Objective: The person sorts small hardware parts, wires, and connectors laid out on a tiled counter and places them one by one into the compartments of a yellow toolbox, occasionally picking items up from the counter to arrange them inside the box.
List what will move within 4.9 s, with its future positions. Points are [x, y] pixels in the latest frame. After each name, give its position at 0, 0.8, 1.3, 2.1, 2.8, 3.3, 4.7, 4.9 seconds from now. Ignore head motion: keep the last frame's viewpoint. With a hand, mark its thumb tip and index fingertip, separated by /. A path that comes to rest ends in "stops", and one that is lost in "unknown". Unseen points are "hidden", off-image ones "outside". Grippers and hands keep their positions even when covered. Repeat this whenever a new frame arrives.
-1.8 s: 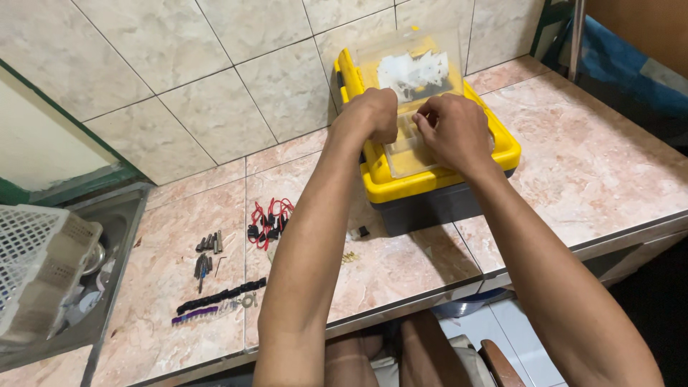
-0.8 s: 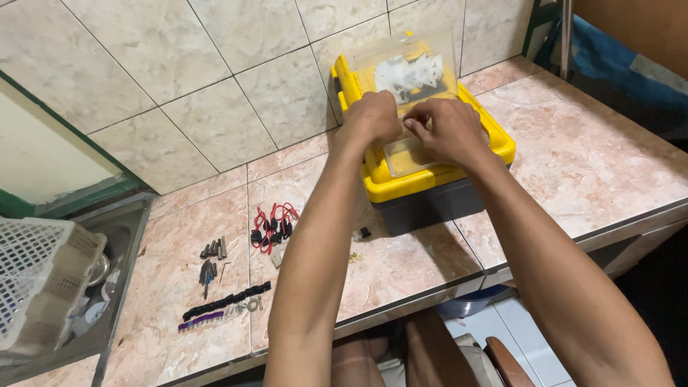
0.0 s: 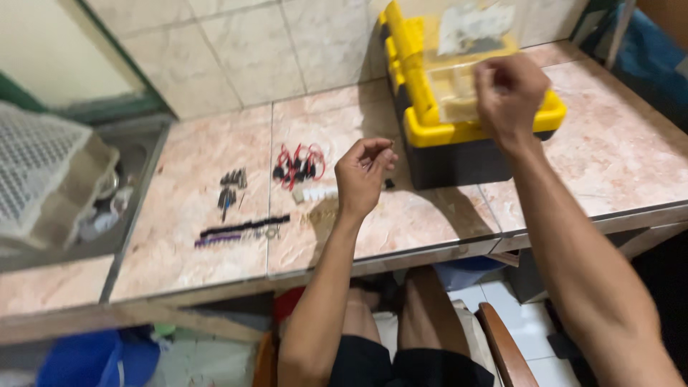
left hand: [389, 150]/[389, 144] [342, 213]/[339, 206] [337, 212]/[341, 207] [340, 213]/[338, 209] [340, 212]/[340, 206] [340, 210]/[328, 206] [347, 216]/[342, 213] [345, 215]/[342, 212]
right hand: [481, 64]/[486, 68] [348, 208]/[349, 202] [349, 210]/[352, 209] [345, 215]/[344, 213] [347, 214]/[349, 210] [348, 220]/[344, 200] [347, 225]/[343, 205] [354, 220]/[350, 202]

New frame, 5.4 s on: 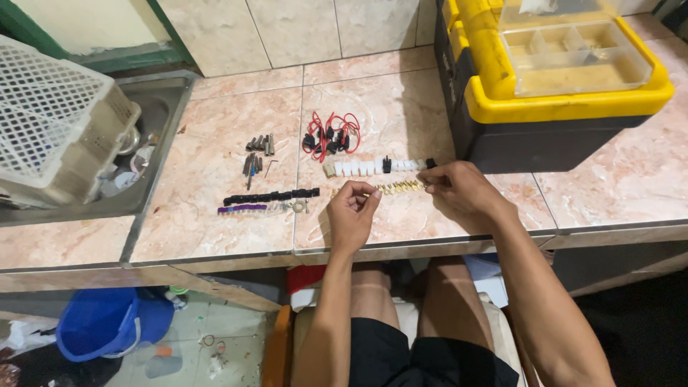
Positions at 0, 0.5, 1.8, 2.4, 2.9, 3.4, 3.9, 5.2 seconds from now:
small brass ring terminal: [424, 185] [420, 186] [438, 185] hidden hidden hidden hidden hidden
left hand: [379, 194]/[373, 192] [379, 195]/[373, 193] [420, 169]/[414, 168] [576, 20]/[586, 12] [573, 41]/[583, 33] [570, 35]/[577, 28] [572, 32]/[573, 27] [451, 183]/[454, 161]
right hand: [428, 188]/[420, 173] [429, 191]/[417, 176] [536, 124]/[539, 119] [591, 55]/[587, 53] [587, 59]/[581, 53] [590, 53]/[570, 49] [588, 56]/[573, 47] [447, 177]/[446, 161]

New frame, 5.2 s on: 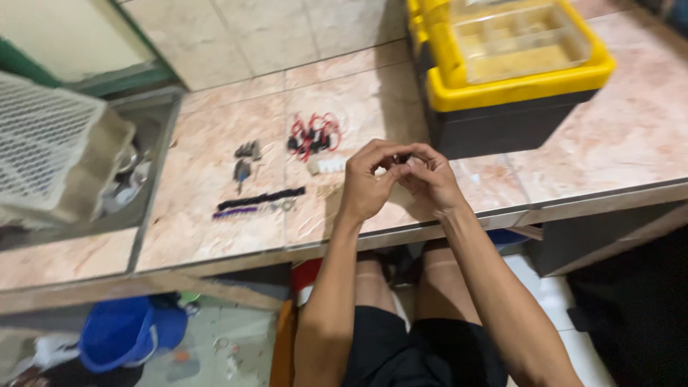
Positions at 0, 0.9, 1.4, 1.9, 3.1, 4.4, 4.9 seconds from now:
small black plastic connector: hidden [365, 191] [367, 186] [370, 186] [379, 183] [418, 150] [417, 152]
left hand: [410, 168]/[410, 148] [361, 193]/[363, 183] [364, 193]/[361, 182] [367, 190]/[365, 181] [373, 190]/[375, 181] [412, 153]/[416, 155] [410, 131]/[413, 126]
right hand: [411, 163]/[410, 148] [368, 199]/[368, 189] [371, 195]/[372, 179] [374, 189]/[372, 183] [384, 181]/[383, 179] [447, 150]/[500, 119] [462, 145]/[474, 139]

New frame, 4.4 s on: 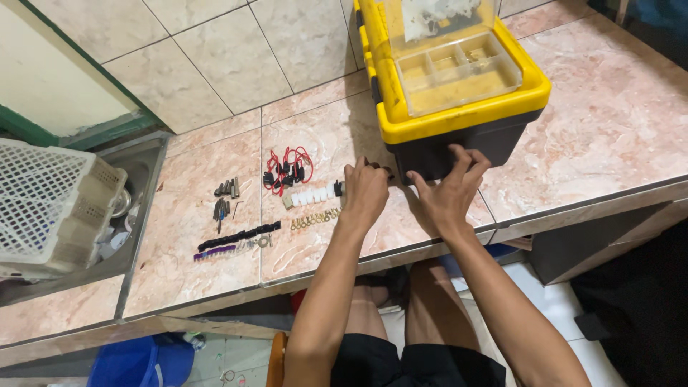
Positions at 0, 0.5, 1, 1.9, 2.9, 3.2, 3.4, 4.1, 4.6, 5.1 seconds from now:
small brass ring terminal: hidden hidden hidden [461, 49] [386, 111] [334, 173] [324, 198] [324, 216] stops
left hand: [379, 180]/[384, 181] [371, 161]/[374, 156] [447, 39]/[448, 32] [454, 38]/[458, 27] [380, 118]/[380, 107] [331, 179]/[332, 172] [320, 203]/[321, 195] [324, 223]/[322, 214] stops
right hand: [411, 176]/[455, 144] [423, 170]/[433, 164] [490, 48]/[494, 40] [465, 52]/[471, 42] [397, 116]/[391, 107] [343, 179]/[337, 172] [332, 205]/[323, 196] [330, 224]/[322, 214] stops

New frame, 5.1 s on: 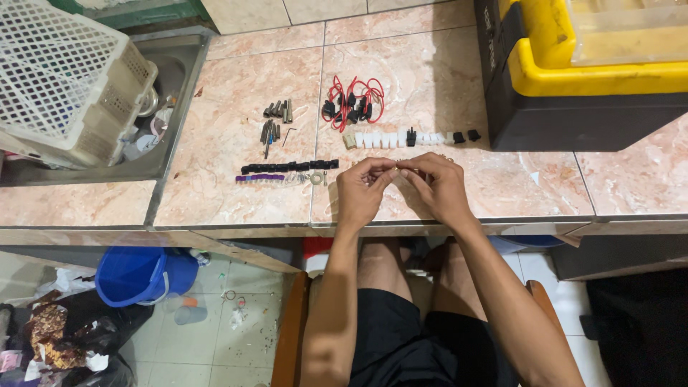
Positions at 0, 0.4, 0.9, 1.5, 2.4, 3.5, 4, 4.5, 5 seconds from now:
small brass ring terminal: [397, 167] [397, 169] [399, 175] [453, 159] [446, 159] [454, 157] [457, 163] hidden hidden
left hand: [396, 172]/[393, 163] [394, 170]/[393, 163] [394, 174]/[394, 169] [394, 170]/[394, 165] [394, 172]/[393, 167] [395, 170]/[394, 165] [392, 173]/[392, 168] [518, 118]/[520, 109] outside
right hand: [404, 173]/[401, 162] [404, 172]/[403, 165] [403, 179]/[404, 169] [453, 164]/[460, 163] [446, 159]/[457, 153] [461, 165]/[456, 158] [460, 167]/[463, 161] [642, 83]/[645, 80] outside

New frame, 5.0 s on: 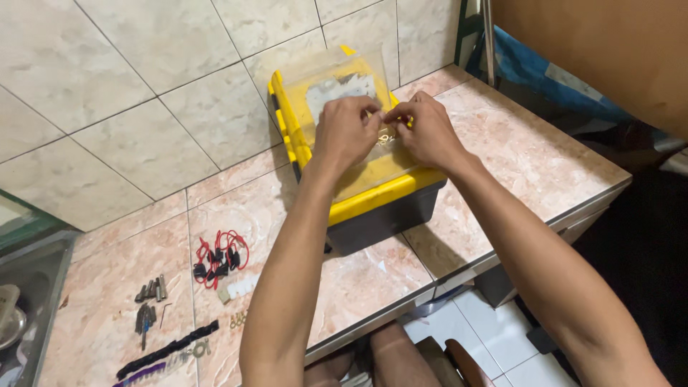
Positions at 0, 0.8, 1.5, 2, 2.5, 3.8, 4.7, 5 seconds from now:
small brass ring terminal: [385, 138] hidden hidden hidden hidden [379, 123] [384, 150] [342, 262]
left hand: [380, 113]/[377, 104] [374, 128]/[374, 126] [374, 119]/[370, 116] [373, 118]/[369, 117] [369, 113]/[366, 113] [372, 111]/[368, 113] [384, 163]/[382, 144] [348, 269]/[340, 263]
right hand: [396, 123]/[388, 120] [388, 136]/[383, 127] [389, 139]/[383, 133] [390, 136]/[380, 133] [391, 141]/[380, 136] [386, 124]/[384, 118] [389, 150]/[389, 152] [352, 253]/[352, 254]

